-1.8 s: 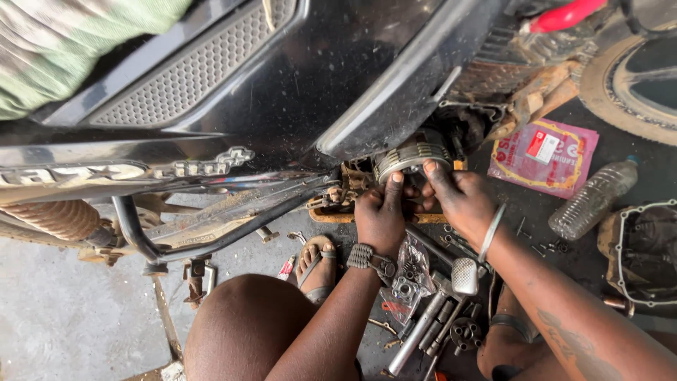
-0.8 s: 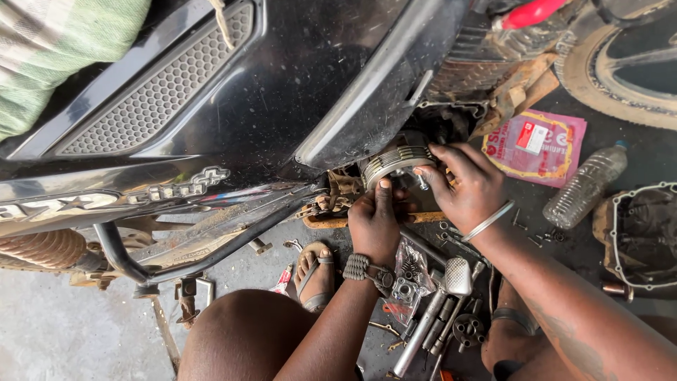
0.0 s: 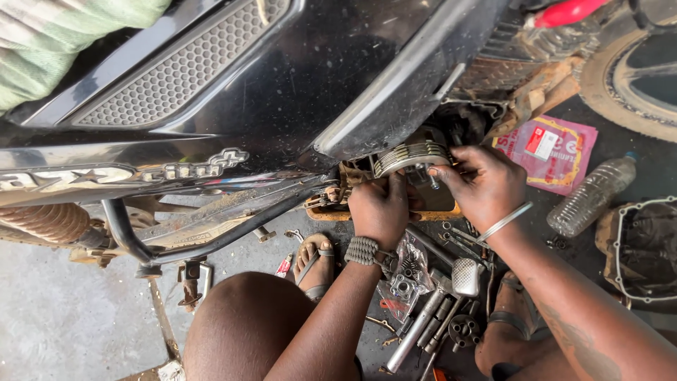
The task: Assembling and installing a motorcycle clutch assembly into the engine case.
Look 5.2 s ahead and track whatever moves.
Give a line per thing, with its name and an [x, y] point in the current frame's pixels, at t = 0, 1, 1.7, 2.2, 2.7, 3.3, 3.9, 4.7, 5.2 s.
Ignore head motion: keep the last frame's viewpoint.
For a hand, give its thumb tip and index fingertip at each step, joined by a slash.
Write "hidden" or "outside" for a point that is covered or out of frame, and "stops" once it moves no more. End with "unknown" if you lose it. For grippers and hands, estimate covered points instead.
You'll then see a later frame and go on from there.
round metal clutch assembly: [413, 161] [409, 160] [404, 160] [406, 160] [416, 157] [417, 155] [419, 152] stops
left hand: [401, 170]/[413, 195] [396, 171]/[411, 191] [403, 166]/[402, 187] [402, 168]/[402, 189] [403, 166]/[409, 186] [408, 167]/[410, 182] [408, 168]/[400, 195] [400, 177]/[389, 141] [385, 171]/[383, 145]
right hand: [434, 168]/[455, 153] [420, 168]/[436, 137] [416, 162]/[421, 136] [419, 165]/[431, 138] [433, 186]/[436, 194] [431, 181]/[424, 189] [417, 180]/[413, 183] [415, 172]/[409, 172] [421, 175]/[418, 177]

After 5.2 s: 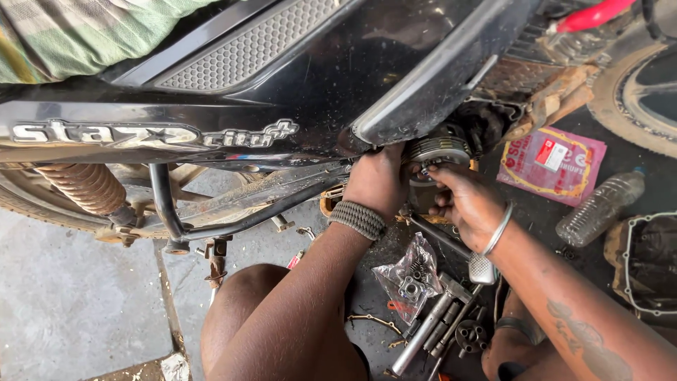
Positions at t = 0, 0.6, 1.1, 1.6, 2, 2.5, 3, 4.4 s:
left hand: [403, 168]/[402, 143] [410, 170]/[401, 149] [417, 168]/[422, 138] [414, 179]/[425, 137] [410, 172]/[425, 137] [414, 173]/[427, 137] [421, 171]/[424, 141] [435, 162]/[409, 147]
right hand: [436, 173]/[433, 176] [427, 171]/[419, 175] [425, 175]/[422, 178] [419, 183]/[423, 181] [417, 187]/[423, 178] [420, 189]/[426, 180] [422, 189]/[427, 184] [422, 182]/[417, 192]

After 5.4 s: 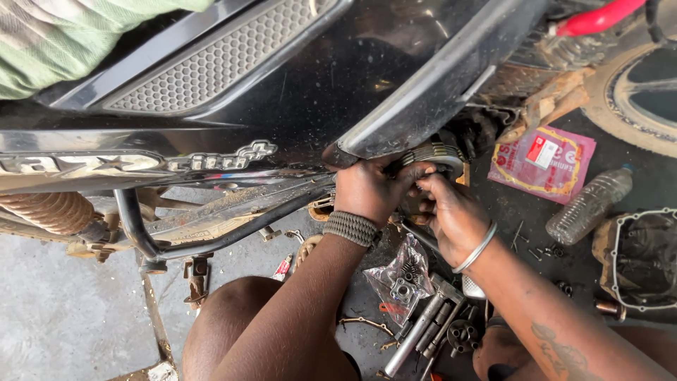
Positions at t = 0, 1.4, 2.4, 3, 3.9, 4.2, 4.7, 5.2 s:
round metal clutch assembly: [433, 156] [438, 157] [433, 156] [443, 164] [451, 154] [452, 153] [446, 158] [441, 151]
left hand: [429, 172]/[407, 150] [432, 170]/[411, 152] [427, 171]/[437, 171] [429, 176]/[437, 179] [433, 171]/[442, 172] [433, 169]/[443, 171] [427, 169]/[437, 172] [428, 165]/[435, 167]
right hand: [427, 182]/[421, 184] [429, 182]/[415, 188] [443, 208]/[440, 193] [522, 285]/[518, 280] [461, 284]/[467, 288] [471, 295]/[473, 300] [475, 303]/[483, 301] [492, 138]/[496, 130]

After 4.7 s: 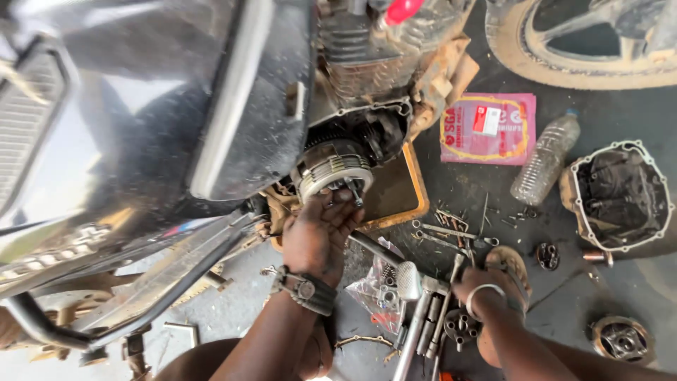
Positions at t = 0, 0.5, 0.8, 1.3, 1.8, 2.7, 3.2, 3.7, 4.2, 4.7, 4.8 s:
round metal clutch assembly: [334, 175] [326, 170] [319, 169] [315, 175] [313, 177] [317, 179] [325, 173] stops
small thin metal tool: hidden [368, 126] hidden hidden hidden [355, 208] hidden hidden hidden hidden hidden
right hand: [454, 281]/[463, 276] [374, 138]/[375, 128] [350, 135]/[347, 128] [359, 140]/[346, 126] [356, 147]/[344, 129] [354, 219]/[361, 209] [344, 215]/[360, 208] [345, 213]/[360, 201] [344, 211]/[365, 205] [358, 184]/[367, 172] [358, 183]/[368, 168]

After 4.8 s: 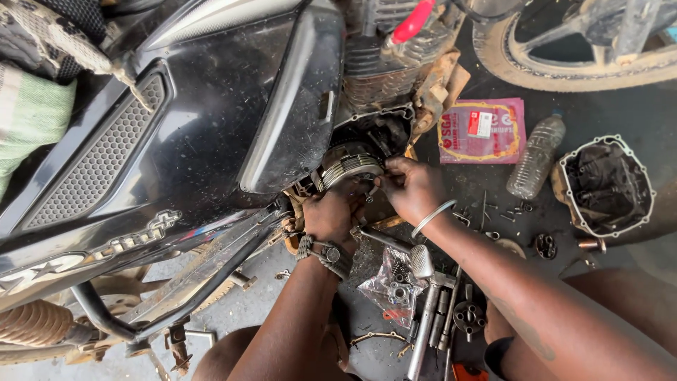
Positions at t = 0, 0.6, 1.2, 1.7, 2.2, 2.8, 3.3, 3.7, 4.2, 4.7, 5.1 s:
left hand: [351, 183]/[356, 181] [347, 186]/[351, 185] [340, 189]/[350, 187] [338, 187]/[348, 184] [338, 186]/[349, 183] [337, 186]/[346, 182] [337, 184]/[348, 180] [338, 183]/[345, 180] stops
right hand: [377, 180]/[385, 168] [377, 177]/[383, 162] [370, 174]/[374, 157] [368, 174]/[371, 156] [362, 176]/[365, 153] [363, 191]/[374, 160] [370, 182]/[375, 149] [373, 192]/[387, 185] [367, 197]/[371, 200] [364, 196]/[376, 197] [381, 171]/[377, 160]

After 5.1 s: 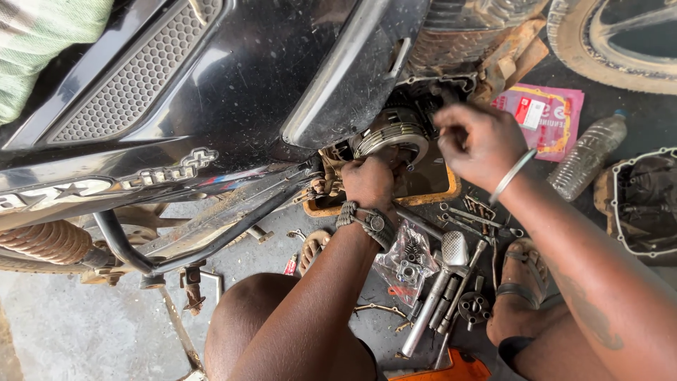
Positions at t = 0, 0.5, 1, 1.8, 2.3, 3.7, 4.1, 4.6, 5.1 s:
left hand: [389, 149]/[388, 150] [387, 147]/[388, 146] [379, 151]/[387, 149] [376, 154]/[381, 149] [373, 152]/[381, 148] [384, 147]/[389, 146] [377, 149]/[384, 149] [378, 146]/[384, 148] [376, 143]/[384, 149]
right hand: [436, 141]/[433, 128] [425, 138]/[392, 116] [426, 142]/[394, 108] [424, 144]/[386, 118] [436, 149]/[411, 117] [421, 164]/[414, 139] [411, 159]/[412, 145] [408, 165]/[421, 158] [432, 114]/[429, 96]

